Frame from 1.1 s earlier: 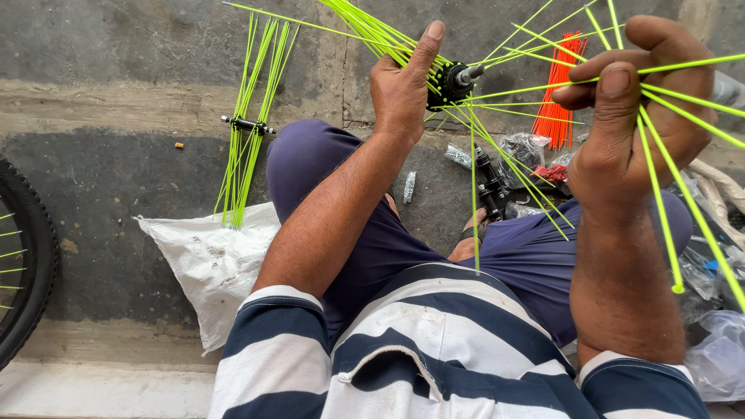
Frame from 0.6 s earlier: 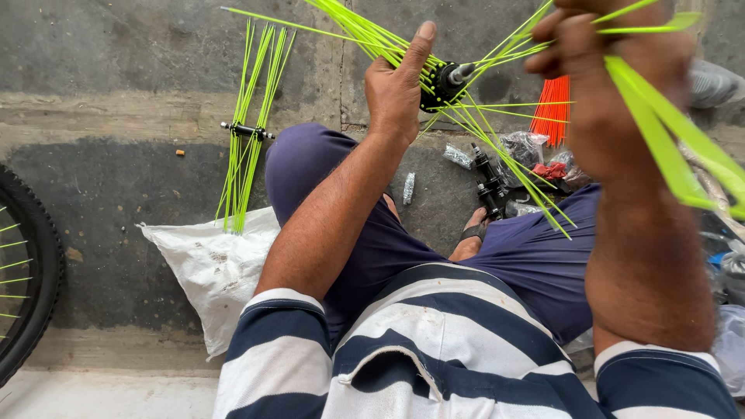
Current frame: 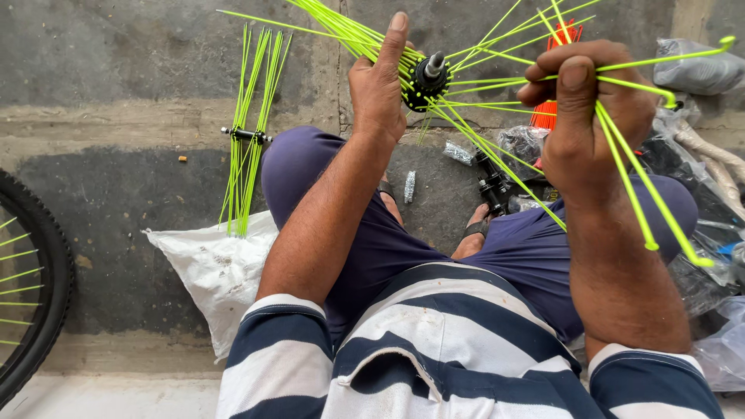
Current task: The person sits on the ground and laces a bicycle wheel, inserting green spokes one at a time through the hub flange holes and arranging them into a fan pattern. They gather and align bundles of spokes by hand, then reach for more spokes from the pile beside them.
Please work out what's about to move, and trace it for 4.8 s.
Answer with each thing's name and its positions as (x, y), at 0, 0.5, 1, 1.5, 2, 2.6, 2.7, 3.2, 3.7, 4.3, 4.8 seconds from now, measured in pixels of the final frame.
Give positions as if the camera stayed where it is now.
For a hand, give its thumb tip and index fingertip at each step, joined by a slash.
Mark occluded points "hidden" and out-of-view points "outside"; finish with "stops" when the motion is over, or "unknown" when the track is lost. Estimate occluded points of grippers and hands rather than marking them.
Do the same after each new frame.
black rear hub with green spokes: (426, 80) (433, 82) (435, 77) (430, 71) (420, 67) (402, 62) (404, 63) (432, 61) (439, 62) (428, 67) (423, 67)
handful of loose green spokes: (598, 95) (590, 114) (613, 149) (606, 141) (566, 132) (649, 105) (664, 82) (606, 110) (547, 109) (482, 87) (479, 103)
left hand: (396, 30)/(404, 45) (403, 31)/(412, 46) (403, 25)/(410, 37) (399, 19)/(405, 37) (391, 17)/(392, 21) (381, 11)/(381, 21) (380, 12)/(381, 18) (397, 16)/(400, 35) (400, 19)/(404, 42) (394, 24)/(397, 36) (391, 22)/(395, 37)
right hand: (577, 72)/(553, 74) (571, 78)/(548, 82) (610, 119)/(571, 112) (599, 105)/(556, 103) (541, 82)/(510, 93) (587, 86)/(565, 74) (612, 85)/(573, 81) (574, 105)/(549, 100) (492, 98)/(478, 95) (458, 128)/(470, 68) (468, 138)/(518, 54)

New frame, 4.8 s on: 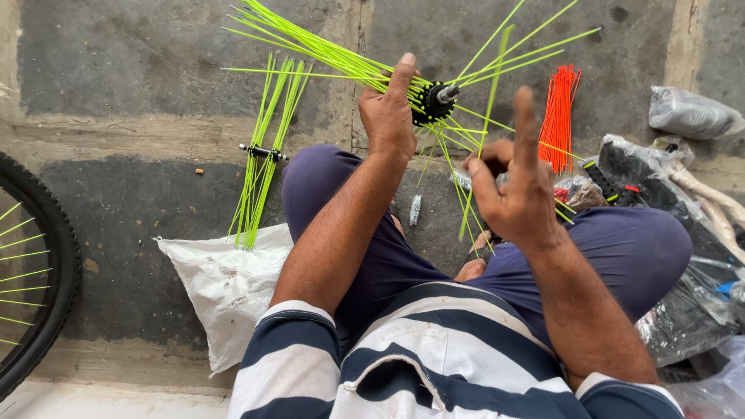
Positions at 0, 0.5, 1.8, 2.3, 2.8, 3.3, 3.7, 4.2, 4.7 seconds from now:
black rear hub with green spokes: (433, 101) (432, 102) (396, 57) (326, 107) (260, 154) (277, 154) (283, 147) stops
handful of loose green spokes: (484, 134) (465, 174) (575, 135) (566, 153) (567, 147) (553, 180) (537, 140) (511, 148) hidden
left hand: (407, 60)/(409, 74) (406, 61)/(407, 68) (419, 1)/(398, 19) unknown
right hand: (473, 165)/(520, 94) (483, 187)/(472, 175) (567, 149)/(567, 136) (563, 163)/(560, 149) (546, 172)/(546, 168) (558, 170)/(561, 159) (526, 145)/(526, 139) (513, 158)/(514, 150) (611, 246)/(610, 248)

